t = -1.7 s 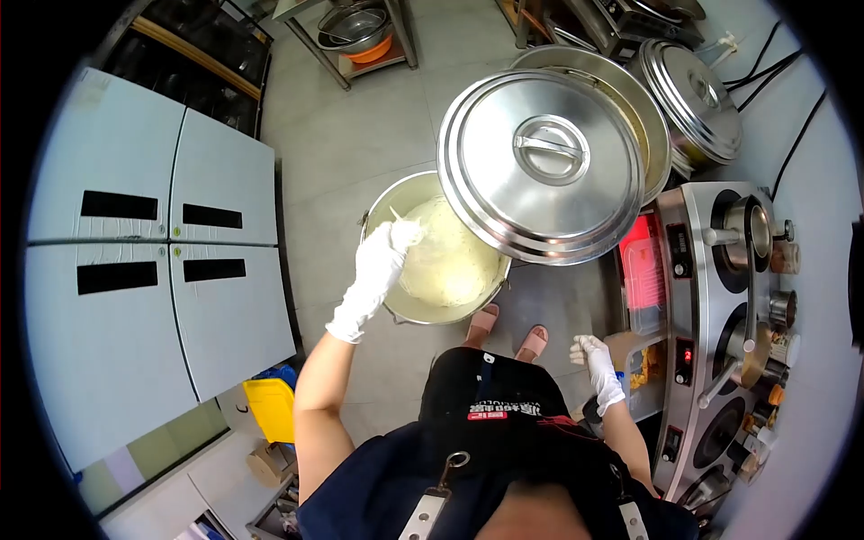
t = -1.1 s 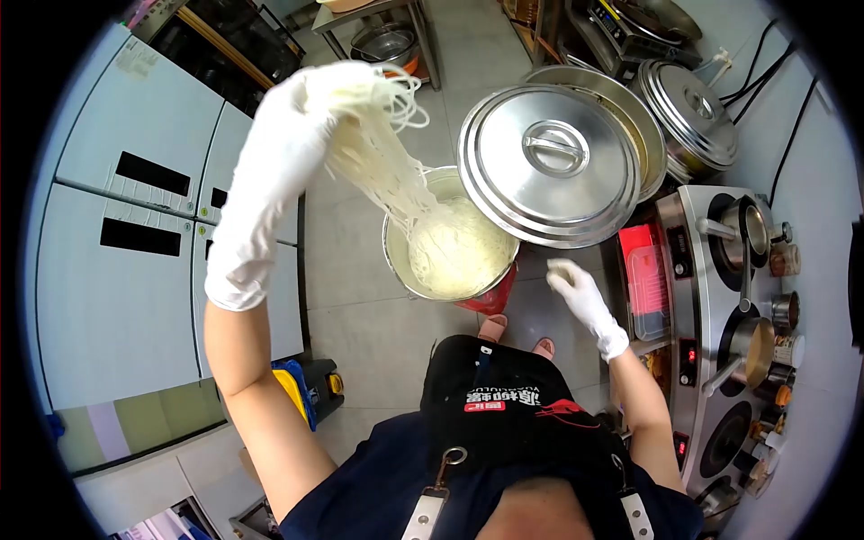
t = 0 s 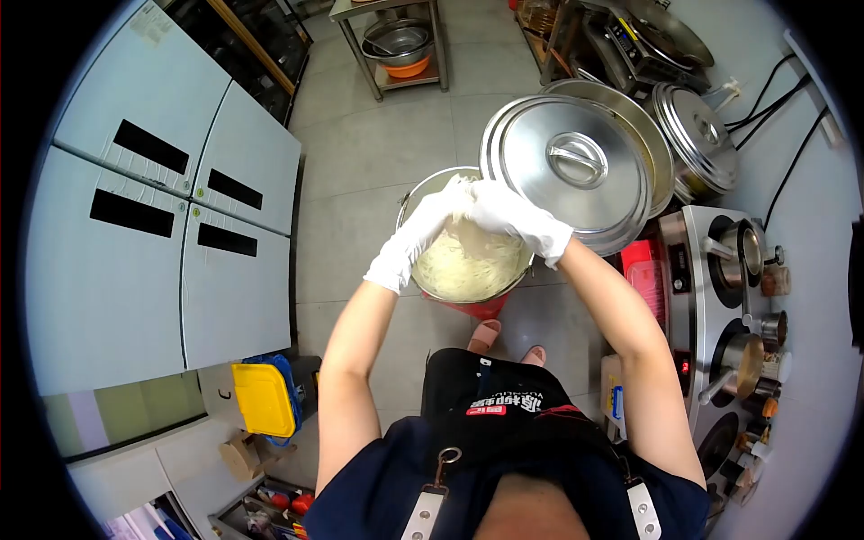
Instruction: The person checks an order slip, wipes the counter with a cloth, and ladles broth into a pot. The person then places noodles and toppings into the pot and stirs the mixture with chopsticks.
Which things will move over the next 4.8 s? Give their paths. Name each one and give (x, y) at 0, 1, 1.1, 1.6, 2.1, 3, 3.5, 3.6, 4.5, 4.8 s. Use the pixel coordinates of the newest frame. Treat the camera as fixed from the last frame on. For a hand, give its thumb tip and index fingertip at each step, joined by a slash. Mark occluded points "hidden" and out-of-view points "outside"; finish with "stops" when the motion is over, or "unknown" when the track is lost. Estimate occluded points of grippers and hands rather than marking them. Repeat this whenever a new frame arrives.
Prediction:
bunch of white rice noodles: (463, 209) (452, 104) (462, 79) (547, 17) (850, 299) (785, 376) (742, 375) (736, 370) stops
pair of long brown chopsticks: hidden hidden hidden hidden hidden (719, 515) (719, 515) (719, 515) (695, 522) (723, 536)
left hand: (461, 195)/(470, 186) (465, 97)/(467, 80) (472, 66)/(475, 54) outside unknown
right hand: (459, 205)/(468, 208) (520, 233)/(537, 172) (506, 241)/(534, 165) (531, 180)/(520, 169) unknown

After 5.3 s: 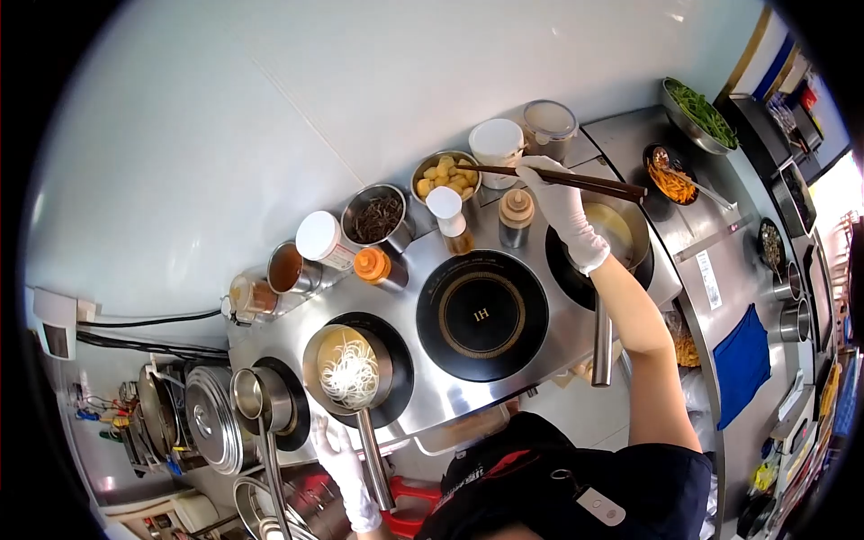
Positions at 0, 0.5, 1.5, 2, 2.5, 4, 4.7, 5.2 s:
pair of long brown chopsticks: (553, 178) (540, 181) (538, 178) (506, 156) (508, 154) (440, 211) (436, 227) (392, 340)
yellow fried tofu puff: hidden hidden hidden (424, 188) (413, 172) (330, 350) stops
pinch of dark mushroom shreds: hidden hidden hidden hidden hidden hidden (272, 255) (296, 388)
left hand: (339, 429)/(321, 417) (341, 434)/(329, 425) (361, 428)/(350, 420) (360, 433)/(350, 422) (354, 438)/(345, 430) (331, 460)/(320, 452) (333, 461)/(323, 455) (346, 485)/(332, 479)
right hand: (522, 172)/(519, 166) (509, 183)/(507, 183) (501, 168)/(497, 163) (471, 160)/(471, 154) (498, 144)/(494, 147) (390, 217)/(392, 216) (383, 239)/(373, 233) (348, 370)/(344, 362)

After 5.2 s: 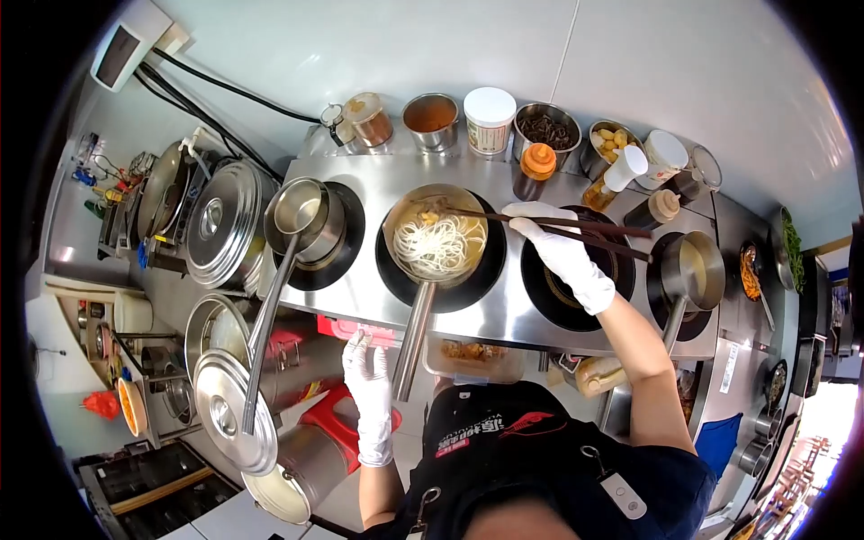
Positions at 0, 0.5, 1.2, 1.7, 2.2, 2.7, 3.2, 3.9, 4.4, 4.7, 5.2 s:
pair of long brown chopsticks: (553, 227) (526, 263) (514, 379) (556, 417) (724, 384) (729, 300) (729, 290) (745, 313) (740, 339) (721, 353) (635, 369)
black bowl of orange vegetable strips: (751, 270) (751, 270) (751, 270) (751, 270) (751, 270) (750, 272) (748, 274) (763, 306) (760, 336) (746, 351) (685, 352)
metal slotted spoon: (760, 288) (760, 288) (760, 288) (760, 288) (760, 288) (760, 287) (772, 304) (780, 333) (782, 342) (755, 347) (715, 327)
left hand: (378, 351)/(369, 337) (384, 371)/(374, 359) (410, 355)/(410, 343) (546, 367)/(558, 355) (737, 336)/(739, 337) (741, 282)/(736, 283) (739, 282)/(736, 281) (751, 309)/(751, 311) (745, 338)/(744, 338) (726, 355)/(724, 355) (649, 366)/(644, 366)
right hand: (522, 221)/(519, 213) (498, 261)/(493, 252) (493, 355)/(494, 336) (555, 433)/(556, 422) (760, 348)/(759, 341) (776, 309)/(774, 303) (782, 328)/(785, 319) (788, 364)/(792, 353) (787, 395)/(794, 381) (772, 394)/(775, 383) (756, 343)/(745, 342)

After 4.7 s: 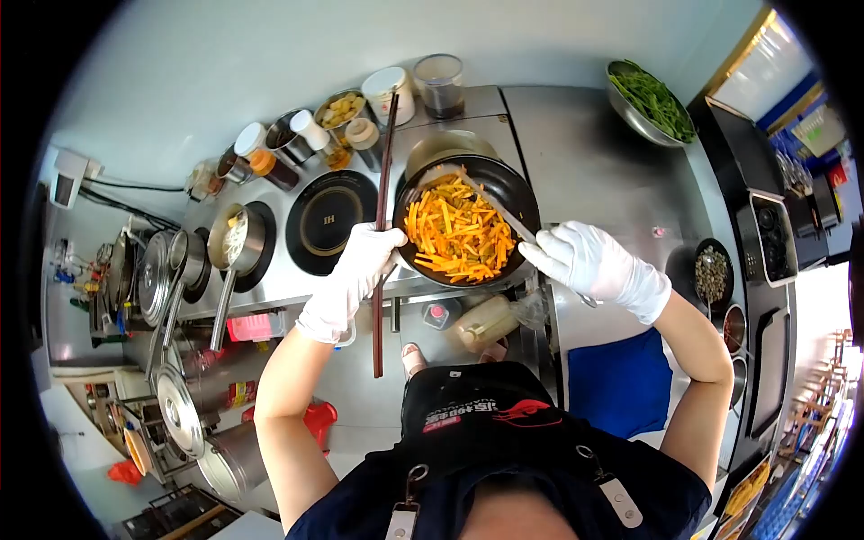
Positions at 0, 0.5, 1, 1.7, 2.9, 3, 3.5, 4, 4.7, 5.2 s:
pair of long brown chopsticks: (381, 236) (272, 280) (233, 308) (215, 311) (221, 300) (220, 301) (224, 302) (217, 303) (226, 302) (227, 306)
black bowl of orange vegetable strips: (466, 221) (323, 251) (262, 286) (236, 288) (239, 277) (240, 278) (243, 278) (234, 277) (244, 271) (241, 273)
metal slotted spoon: (499, 211) (374, 215) (276, 248) (239, 262) (272, 245) (262, 247) (260, 248) (247, 251) (260, 246) (259, 238)
left hand: (403, 236)/(401, 237) (286, 274)/(288, 276) (240, 302)/(246, 302) (223, 308)/(227, 304) (226, 292)/(231, 294) (226, 294)/(231, 295) (230, 295)/(234, 296) (225, 293)/(224, 297) (233, 293)/(237, 292) (232, 298)/(236, 296)
right hand: (559, 268)/(529, 244) (375, 199)/(368, 207) (263, 238)/(262, 243) (231, 275)/(226, 269) (261, 230)/(259, 239) (248, 241)/(249, 245) (249, 238)/(249, 242) (259, 283)/(237, 274) (248, 237)/(250, 240) (247, 225)/(248, 231)

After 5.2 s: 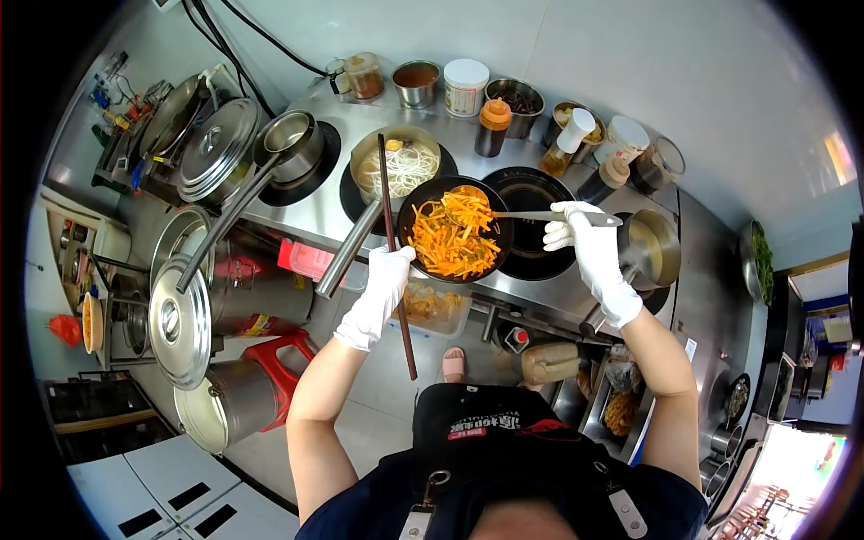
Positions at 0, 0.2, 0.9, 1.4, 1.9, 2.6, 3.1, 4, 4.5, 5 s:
pair of long brown chopsticks: (394, 254) (388, 259) (374, 285) (372, 273) (396, 239) (676, 258) (691, 271) (717, 303) (608, 291) (532, 239)
black bowl of orange vegetable strips: (455, 229) (447, 230) (426, 256) (424, 236) (469, 205) (712, 267) (716, 271) (711, 265) stops
metal slotted spoon: (529, 215) (525, 198) (410, 156) (421, 137) (539, 194) (735, 313) (730, 296) (716, 288) stops
scoop of orange vegetable strips: (467, 208) (455, 198) (390, 156) (386, 172) stops
left hand: (412, 248)/(417, 248) (406, 254)/(411, 253) (391, 284)/(393, 283) (387, 265)/(392, 263) (418, 231)/(416, 232) (687, 258)/(685, 259) (699, 269)/(697, 271) (727, 275)/(731, 286) (604, 279)/(623, 284) (376, 288)/(387, 291)
right hand: (569, 207)/(553, 208) (566, 186)/(548, 188) (412, 165)/(408, 157) (434, 156)/(426, 145) (577, 254)/(572, 232) (729, 361)/(737, 344) (727, 313)/(733, 305) (713, 360)/(721, 346) (635, 313)/(631, 301) (556, 237)/(543, 228)

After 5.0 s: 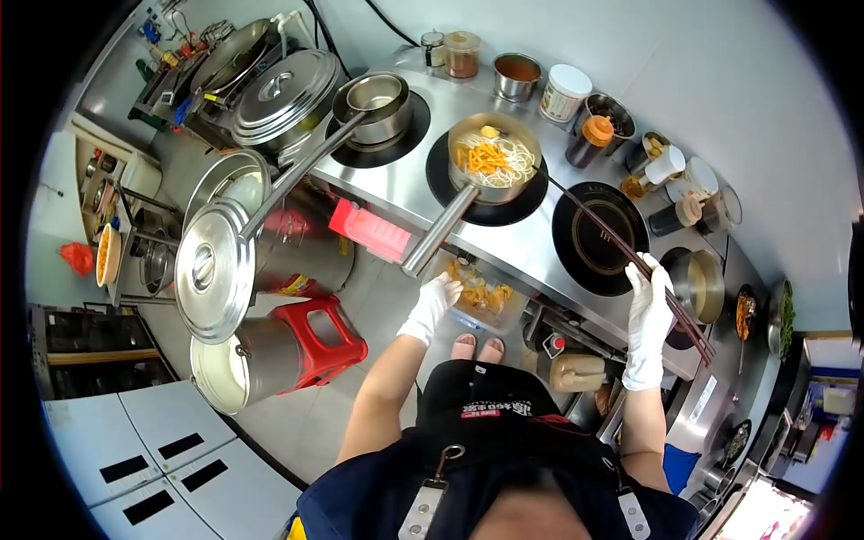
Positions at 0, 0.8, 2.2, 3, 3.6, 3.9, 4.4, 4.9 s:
pair of long brown chopsticks: (639, 266) hidden (567, 192) (550, 165) (533, 169) (531, 169) (529, 173) (515, 179)
left hand: (444, 272)/(454, 277) (466, 259)/(458, 254) (430, 243)/(436, 246) stops

